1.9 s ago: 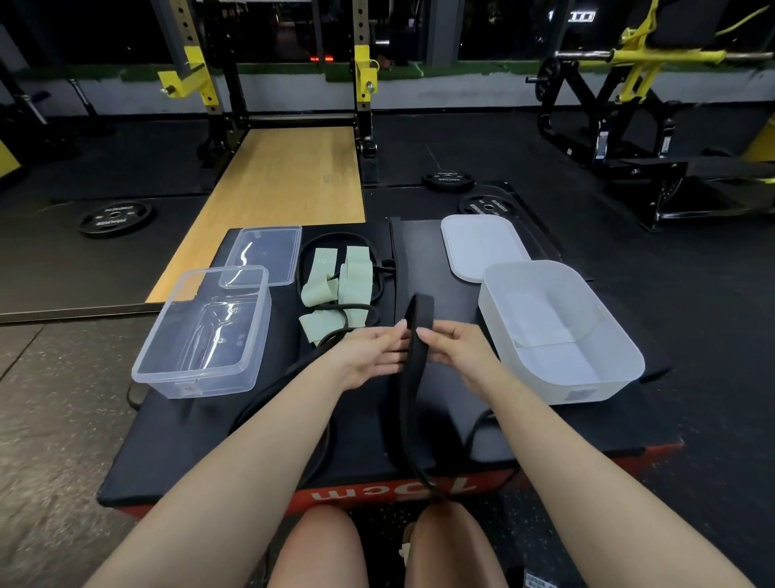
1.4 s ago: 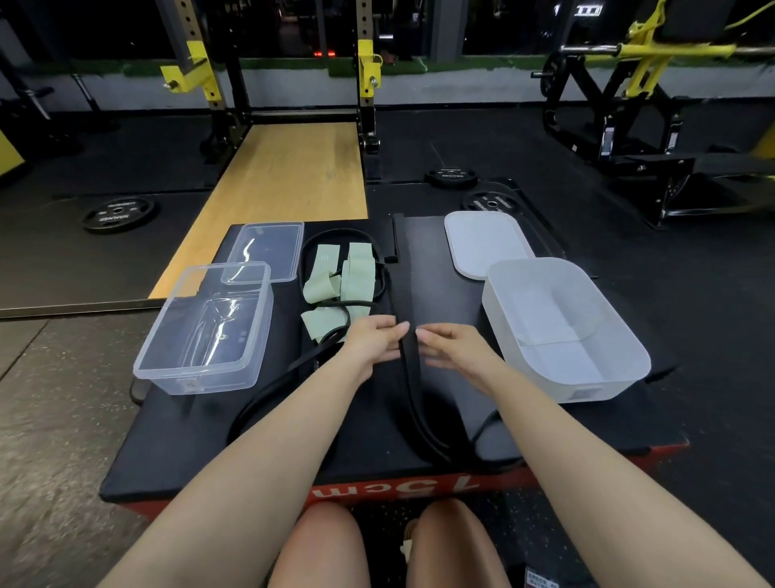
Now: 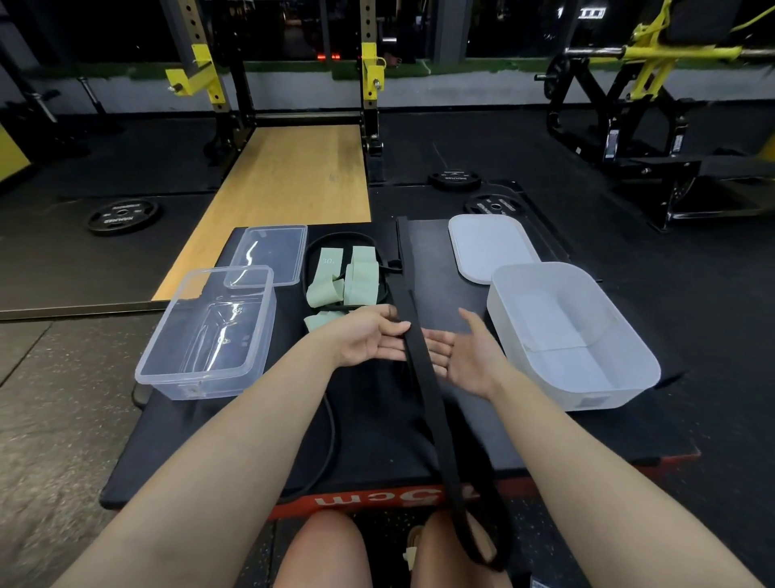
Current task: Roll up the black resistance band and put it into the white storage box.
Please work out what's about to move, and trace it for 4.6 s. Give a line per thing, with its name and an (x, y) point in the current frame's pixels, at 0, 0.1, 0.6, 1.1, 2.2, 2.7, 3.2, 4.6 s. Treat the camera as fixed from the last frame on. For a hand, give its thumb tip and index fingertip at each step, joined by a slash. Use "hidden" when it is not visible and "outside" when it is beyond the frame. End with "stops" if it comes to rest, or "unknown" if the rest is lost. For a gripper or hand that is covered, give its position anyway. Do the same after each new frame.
black resistance band: (418, 352) (421, 350) (431, 333) (435, 319) (414, 287) (408, 272) (411, 260) (412, 289)
left hand: (409, 328)/(415, 321) (417, 335)/(421, 329) (393, 313)/(414, 316) (419, 286)/(422, 295) (405, 254)/(405, 247) (395, 226)/(394, 220) (403, 232)/(409, 224) (402, 263)/(404, 258)
right hand: (450, 310)/(415, 334) (440, 295)/(412, 333) (419, 302)/(408, 298) (432, 277)/(418, 307) (406, 277)/(415, 278) (417, 255)/(411, 259) (401, 212)/(401, 209) (421, 283)/(410, 273)

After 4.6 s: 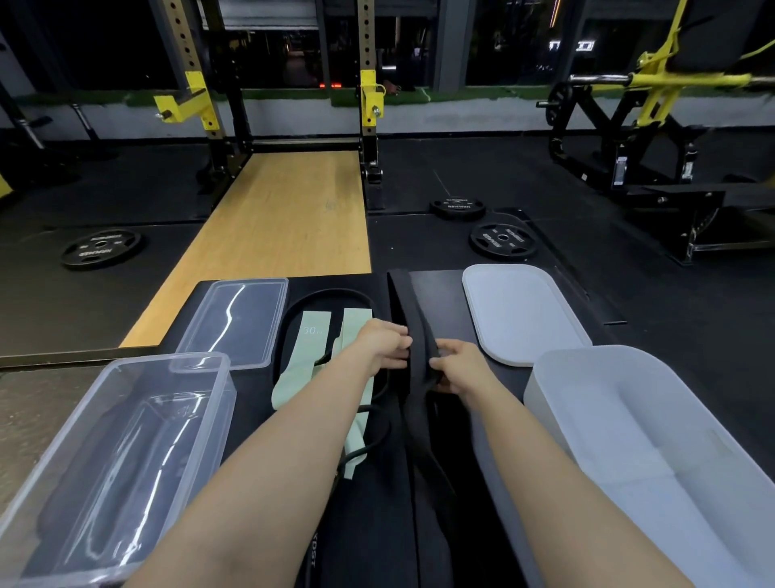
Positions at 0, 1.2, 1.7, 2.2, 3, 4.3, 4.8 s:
black resistance band: (421, 376) (431, 400) (443, 435) (449, 487) (460, 553) outside outside
left hand: (408, 343)/(410, 333) (417, 353)/(425, 362) (435, 396)/(424, 376) (435, 444)/(438, 415) (439, 512)/(457, 529) outside (386, 556)/(406, 574)
right hand: (433, 366)/(418, 351) (438, 369)/(417, 375) (433, 415)/(434, 405) (442, 470)/(430, 466) (438, 520)/(440, 498) outside outside

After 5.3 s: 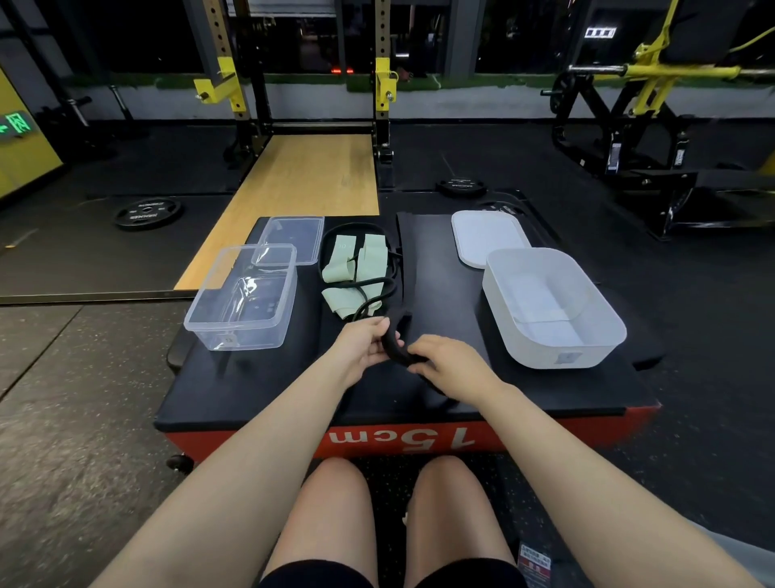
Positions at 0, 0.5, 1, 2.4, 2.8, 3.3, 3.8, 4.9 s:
black resistance band: (396, 346) (398, 382) (410, 385) (440, 392) (453, 390) (442, 389) (449, 385) (438, 378)
left hand: (386, 323)/(393, 319) (391, 374)/(397, 384) (406, 372)/(403, 375) (441, 402)/(456, 387) (444, 400)/(460, 388) (439, 407)/(439, 383) (440, 393)/(454, 370) (435, 385)/(431, 371)
right hand: (409, 363)/(405, 351) (426, 400)/(422, 370) (439, 391)/(433, 382) (465, 399)/(456, 383) (466, 401)/(463, 371) (443, 409)/(432, 384) (452, 401)/(447, 366) (423, 399)/(430, 359)

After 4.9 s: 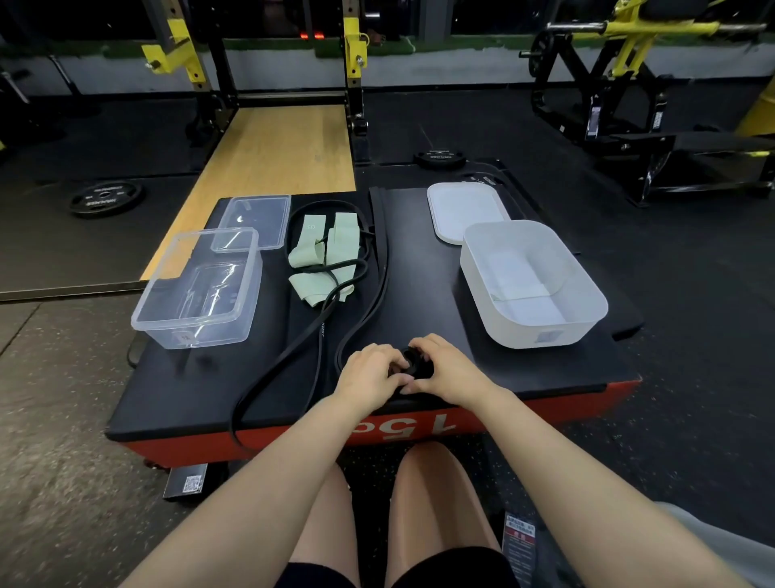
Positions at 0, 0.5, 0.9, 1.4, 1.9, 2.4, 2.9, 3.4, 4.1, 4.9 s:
left hand: (411, 373)/(407, 358) (389, 374)/(408, 357) (384, 384)/(389, 350) (402, 381)/(419, 351) (414, 374)/(410, 359) (385, 375)/(399, 347) (384, 377)/(390, 349) (383, 371)/(405, 360) (401, 373)/(403, 356) (385, 367)/(400, 353)
right hand: (399, 388)/(405, 345) (394, 381)/(399, 348) (400, 384)/(394, 354) (426, 391)/(416, 353) (408, 390)/(408, 351) (409, 384)/(407, 354) (416, 387)/(397, 359) (418, 386)/(402, 349) (397, 385)/(400, 340) (399, 378)/(397, 342)

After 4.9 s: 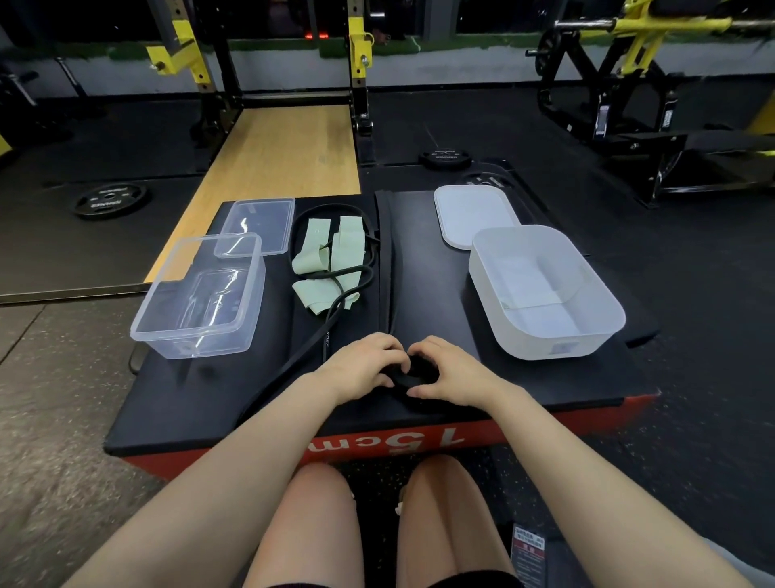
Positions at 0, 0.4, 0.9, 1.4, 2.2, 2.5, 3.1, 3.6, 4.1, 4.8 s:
left hand: (392, 379)/(408, 365) (398, 381)/(401, 353) (397, 351)/(386, 342) (405, 362)/(389, 346) (401, 367)/(386, 354) (397, 354)/(385, 353) (395, 352)/(387, 336) (398, 364)/(390, 358) (400, 373)/(388, 357) (397, 358)/(386, 355)
right hand: (406, 392)/(404, 354) (420, 389)/(404, 353) (423, 391)/(396, 363) (426, 393)/(406, 354) (384, 396)/(416, 360) (396, 381)/(415, 350) (409, 390)/(400, 346) (417, 399)/(394, 353) (412, 400)/(412, 350) (398, 391)/(408, 349)

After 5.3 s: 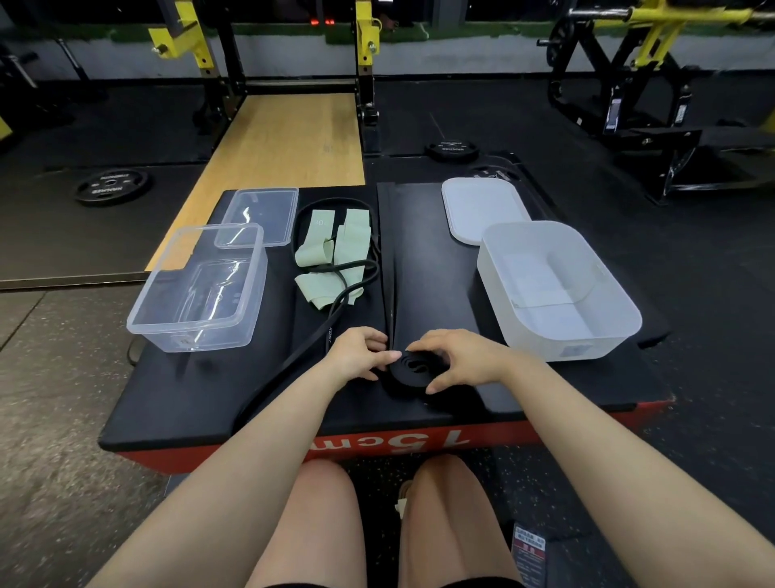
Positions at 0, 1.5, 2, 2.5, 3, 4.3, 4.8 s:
left hand: (399, 353)/(387, 338) (405, 361)/(388, 351) (396, 347)/(390, 331) (405, 359)/(397, 346) (402, 358)/(395, 344) (405, 364)/(399, 335) (406, 360)/(404, 332)
right hand: (424, 390)/(404, 345) (395, 376)/(416, 333) (409, 387)/(405, 335) (426, 395)/(409, 330) (390, 386)/(426, 342) (430, 390)/(407, 338) (417, 398)/(429, 341)

